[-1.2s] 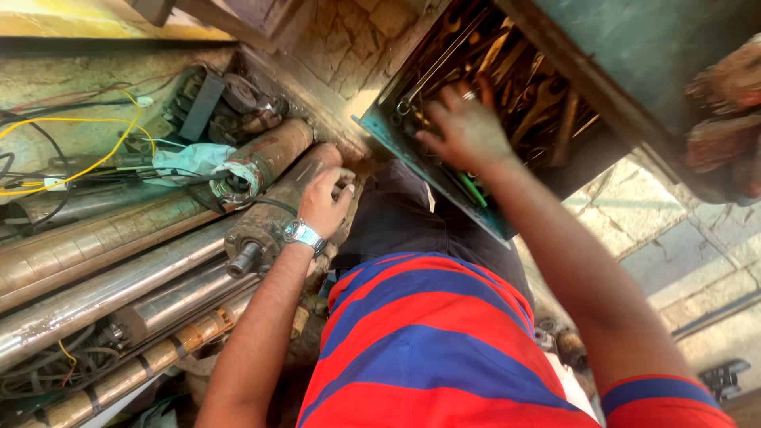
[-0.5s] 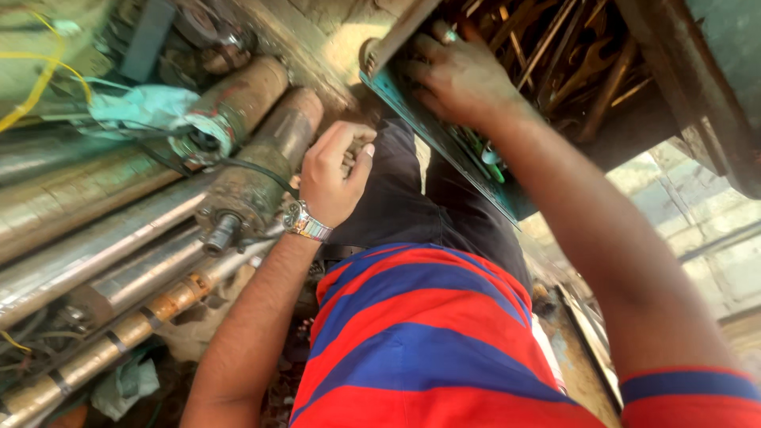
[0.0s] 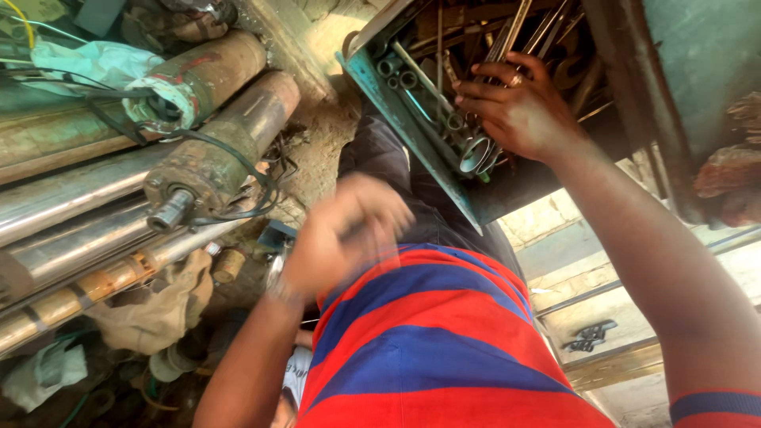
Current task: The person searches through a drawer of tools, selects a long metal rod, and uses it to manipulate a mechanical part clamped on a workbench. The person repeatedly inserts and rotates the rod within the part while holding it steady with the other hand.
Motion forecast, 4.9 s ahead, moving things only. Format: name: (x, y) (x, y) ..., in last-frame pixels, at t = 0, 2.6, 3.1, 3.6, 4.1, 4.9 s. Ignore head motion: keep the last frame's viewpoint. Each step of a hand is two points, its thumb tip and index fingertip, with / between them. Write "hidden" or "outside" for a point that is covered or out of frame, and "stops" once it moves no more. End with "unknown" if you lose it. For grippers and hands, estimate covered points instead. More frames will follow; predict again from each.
left hand: (380, 220)/(384, 209) (380, 200)/(379, 193) (432, 53)/(416, 37) (444, 88)/(435, 74) (470, 137)/(447, 92) (448, 98)/(435, 85)
right hand: (482, 120)/(459, 104) outside (420, 54)/(409, 23) (448, 76)/(426, 56) (468, 109)/(446, 83) (451, 38)/(442, 14)

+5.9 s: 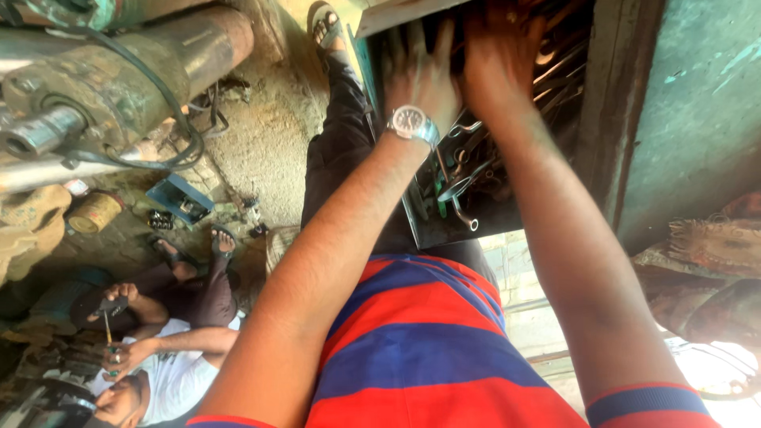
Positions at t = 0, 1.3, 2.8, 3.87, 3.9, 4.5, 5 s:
teal metal tool drawer: (482, 125) (482, 125) (482, 125) (453, 129) (452, 130) (441, 139) (441, 139)
left hand: (439, 79)/(446, 18) (459, 115)/(477, 52) (460, 143)/(469, 112) (320, 108)/(344, 112) (316, 108)/(339, 110) (236, 61)/(229, 60) (399, 129)/(381, 48)
right hand: (471, 65)/(473, 19) (491, 102)/(487, 60) (505, 257)/(503, 248) (369, 246)/(367, 244) (365, 247)/(364, 244) (425, 189)/(430, 199) (451, 116)/(450, 118)

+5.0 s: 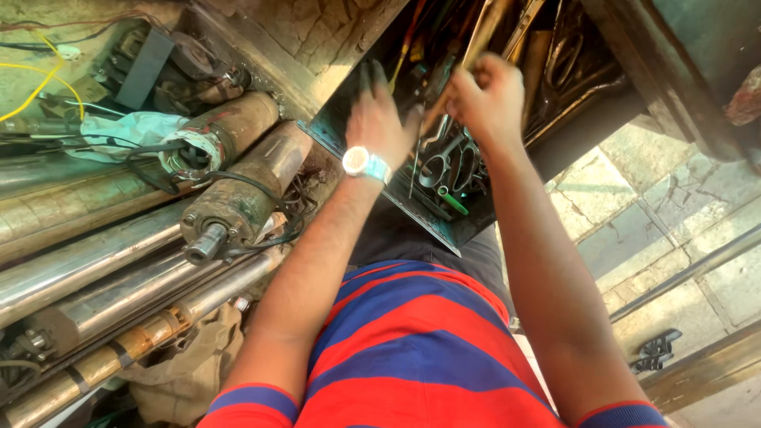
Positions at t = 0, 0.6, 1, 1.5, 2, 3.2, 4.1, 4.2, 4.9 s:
bunch of long tools with a red handle: (470, 65) (421, 59) (432, 43) (454, 46) (467, 59) (505, 43) (474, 76) stops
left hand: (418, 108)/(370, 56) (399, 103)/(385, 82) (398, 116)/(399, 100) (414, 53)/(414, 11) (391, 173)/(408, 103) (457, 203)/(456, 153) (470, 198)/(461, 183) (479, 187)/(465, 177) (505, 163)/(489, 159)
right hand: (455, 72)/(457, 75) (427, 73)/(415, 55) (429, 102)/(420, 89) (444, 96)/(432, 88) (477, 102)/(451, 90) (493, 119)/(489, 122) (381, 149)/(392, 128) (383, 146)/(388, 135) (402, 130)/(403, 128)

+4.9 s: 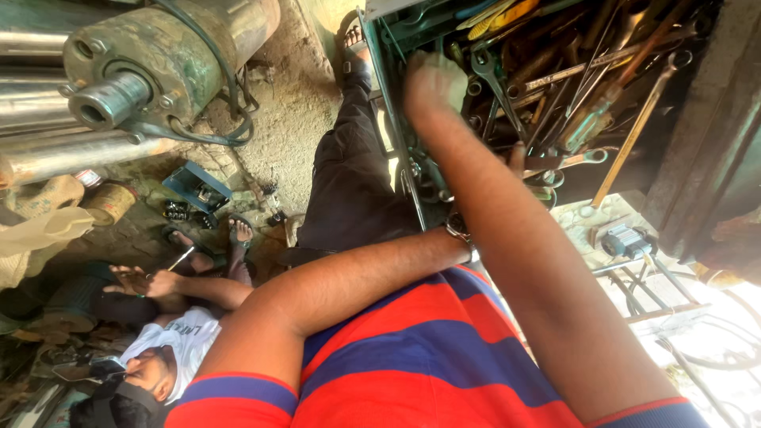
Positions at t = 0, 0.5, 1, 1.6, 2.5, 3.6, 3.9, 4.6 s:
open-ended steel wrench: hidden (503, 77) (538, 44) (533, 32) stops
bunch of steel wrenches: hidden hidden hidden hidden hidden (486, 184) (486, 185) (500, 165)
left hand: (524, 176)/(502, 162) (509, 207)/(507, 138) (501, 210)/(485, 131) (489, 206)/(476, 174) (459, 210)/(447, 187) (460, 200)/(451, 191) stops
right hand: (425, 80)/(426, 79) (532, 61)/(531, 59) (558, 52)/(560, 30) (421, 150)/(409, 119) (448, 154)/(440, 139) (471, 149)/(449, 153) (460, 126)/(424, 114) (488, 121)/(491, 124)

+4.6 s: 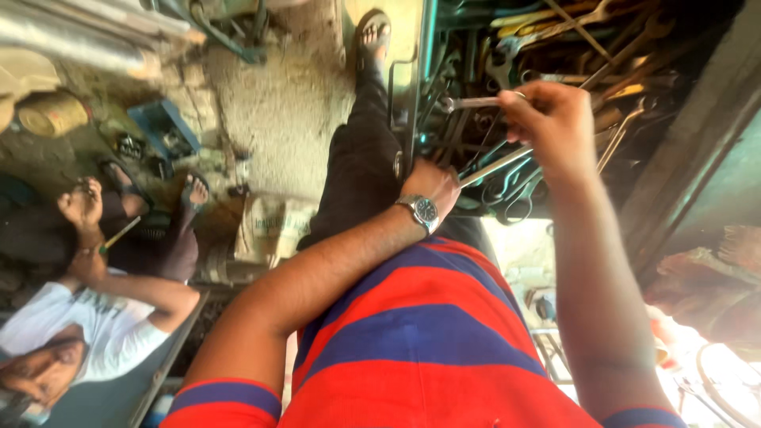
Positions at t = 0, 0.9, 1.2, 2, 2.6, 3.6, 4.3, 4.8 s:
small steel spanner: (478, 102) (556, 107) (634, 125) (656, 162) (661, 196) (566, 150) hidden hidden
bunch of steel wrenches: (490, 169) (494, 157) (494, 159) (428, 201) (584, 40) (559, 34) stops
dark offset ring spanner: hidden hidden hidden hidden hidden (493, 95) (488, 95) (501, 58)
left hand: (445, 190)/(441, 186) (453, 205)/(447, 186) (455, 209)/(445, 188) (387, 239)/(348, 233) (508, 87)/(508, 46) (501, 116)/(479, 101) (477, 111)/(478, 95) (481, 97)/(489, 87)
right hand: (505, 101)/(504, 108) (581, 131)/(589, 119) (649, 139)/(675, 132) (645, 159)/(654, 152) (671, 193)/(670, 190) (551, 146)/(555, 156) (710, 91)/(674, 98) (521, 120)/(529, 108)

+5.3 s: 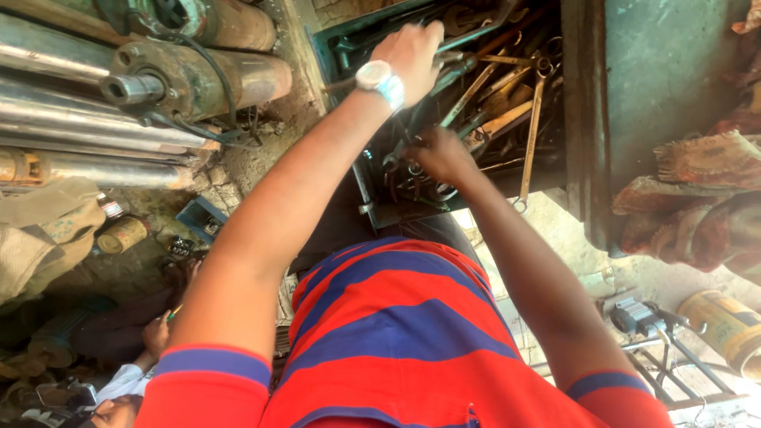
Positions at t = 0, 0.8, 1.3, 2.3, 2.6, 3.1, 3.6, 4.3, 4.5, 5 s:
long flat-tipped metal rod: hidden hidden hidden (514, 48) (514, 48) (514, 48) (480, 31) (669, 9) hidden outside
long steel ring spanner: (531, 137) (552, 121) (498, 116) (477, 106) (477, 106) (477, 106) (477, 106) hidden hidden hidden
left hand: (435, 64)/(433, 39) (466, 85)/(464, 47) (394, 99)/(397, 64) (379, 193)/(377, 187) (371, 201)/(370, 196) (406, 118)/(417, 103) (383, 84)/(392, 61) (375, 140)/(375, 130) (437, 110)/(440, 94) (630, 61)/(652, 15)
right hand: (407, 150)/(414, 154) (517, 149)/(538, 141) (456, 146)/(445, 154) (536, 135)/(514, 128) (487, 141)/(481, 132) (431, 132)/(435, 124) (467, 154)/(436, 128) (415, 172)/(426, 159) (402, 184)/(411, 173) (458, 139)/(453, 135)

